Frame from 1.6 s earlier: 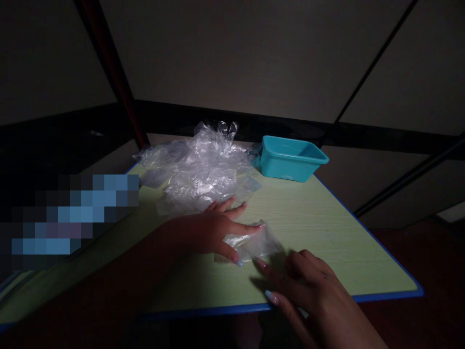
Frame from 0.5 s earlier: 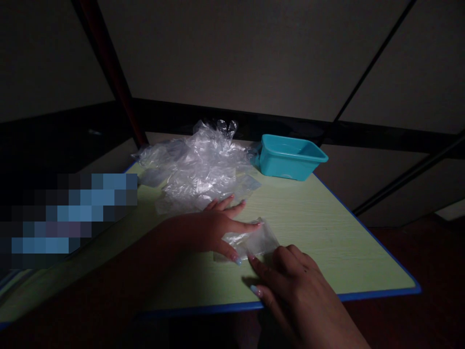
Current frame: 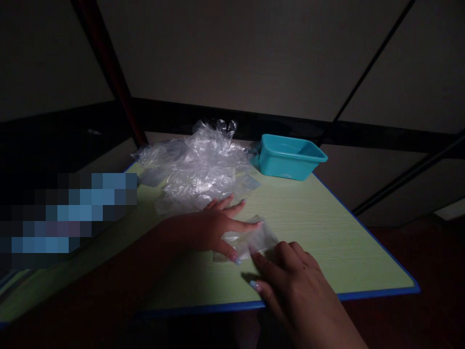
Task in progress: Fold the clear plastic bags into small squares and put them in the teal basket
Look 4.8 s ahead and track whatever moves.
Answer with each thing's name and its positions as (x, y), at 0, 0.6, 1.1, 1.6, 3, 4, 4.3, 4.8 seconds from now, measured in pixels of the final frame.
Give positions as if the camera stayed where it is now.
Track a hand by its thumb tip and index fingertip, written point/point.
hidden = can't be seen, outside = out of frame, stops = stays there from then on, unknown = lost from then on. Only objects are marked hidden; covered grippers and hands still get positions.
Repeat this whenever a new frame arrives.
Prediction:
folded clear plastic bag: (246, 240) (247, 241) (247, 242) (244, 242) (257, 238) (252, 240) (251, 240) (246, 240)
right hand: (257, 282)/(249, 259) (266, 271)/(268, 258) (270, 273)/(270, 256) (259, 285)/(251, 237) (247, 322)/(248, 248) (248, 328)/(246, 246) (250, 327)/(247, 247) (248, 319)/(247, 245)

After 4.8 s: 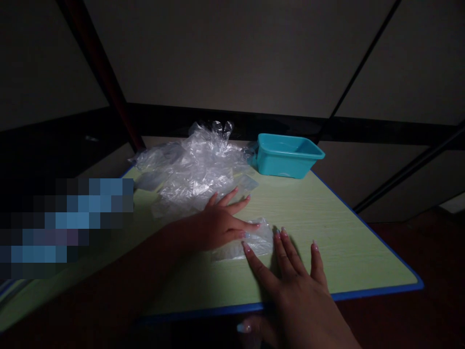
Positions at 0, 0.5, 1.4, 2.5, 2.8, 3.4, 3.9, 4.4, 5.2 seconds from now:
left hand: (244, 233)/(260, 226) (258, 235)/(267, 214) (261, 230)/(270, 224) (261, 263)/(269, 218) (259, 264)/(269, 218) unknown
right hand: (249, 322)/(245, 247) (249, 321)/(246, 247) (251, 323)/(245, 248) (265, 282)/(265, 235) (256, 289)/(257, 239) (263, 281)/(272, 238) (264, 261)/(267, 224) (251, 271)/(260, 230) (257, 291)/(264, 240)

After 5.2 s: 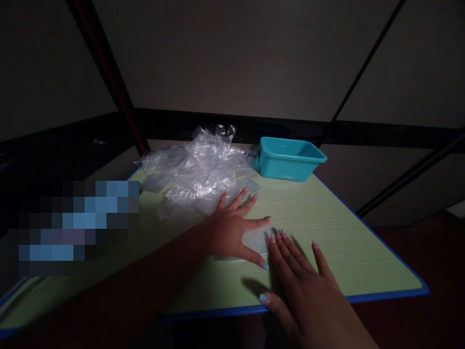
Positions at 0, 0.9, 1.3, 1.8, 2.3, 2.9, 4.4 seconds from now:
right hand: (260, 292)/(266, 243) (256, 299)/(253, 246) (254, 307)/(250, 251) (252, 315)/(251, 250) stops

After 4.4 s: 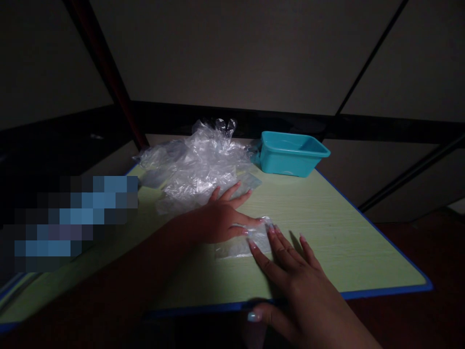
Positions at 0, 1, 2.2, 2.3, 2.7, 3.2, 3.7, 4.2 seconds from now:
left hand: (245, 231)/(262, 222) (238, 209)/(244, 190) (256, 229)/(270, 219) (254, 228)/(270, 218) (253, 228)/(270, 217) (255, 230)/(269, 217) (259, 235)/(270, 218) (252, 260)/(266, 219)
right hand: (253, 307)/(250, 245) (253, 309)/(251, 245) (250, 311)/(251, 246) (249, 312)/(251, 245) (256, 317)/(251, 247) (262, 277)/(267, 228) (258, 285)/(265, 233) (260, 287)/(268, 232)

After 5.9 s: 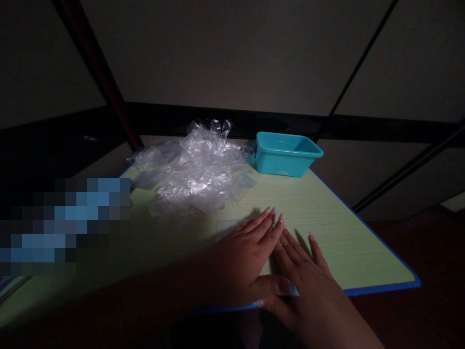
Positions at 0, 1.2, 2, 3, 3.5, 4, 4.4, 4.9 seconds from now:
folded clear plastic bag: (231, 229) (255, 237) (266, 236) (262, 238) (256, 236) (249, 235) (255, 233) (254, 235)
left hand: (297, 292)/(285, 224) (260, 262)/(247, 223) (274, 278)/(266, 230) (274, 265)/(261, 224) (257, 260)/(249, 222) (237, 252)/(226, 215) (262, 293)/(266, 247) (255, 273)/(263, 253)
right hand: (261, 290)/(265, 236) (263, 317)/(269, 233) (269, 304)/(268, 234) (264, 312)/(268, 233) (264, 314)/(269, 233) (264, 312)/(268, 232) (265, 318)/(268, 234) (259, 264)/(257, 219)

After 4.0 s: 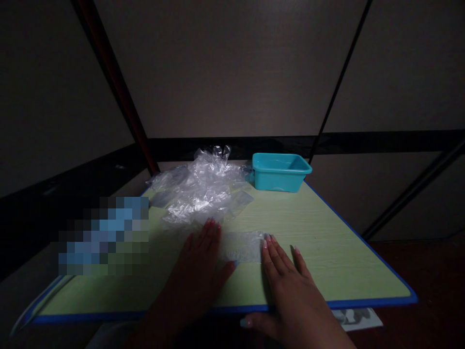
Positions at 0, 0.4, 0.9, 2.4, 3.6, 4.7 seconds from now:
folded clear plastic bag: (243, 247) (247, 245) (245, 246) (243, 246) (244, 244) (220, 237)
left hand: (232, 262)/(224, 228) (249, 297)/(256, 257) (245, 281)/(253, 263) (232, 270)/(242, 243) (251, 262)/(243, 231) (268, 265)/(260, 232)
right hand: (254, 321)/(261, 244) (255, 326)/(261, 246) (247, 272)/(247, 231) (236, 265)/(252, 233) (227, 294)/(251, 234) (244, 284)/(247, 236)

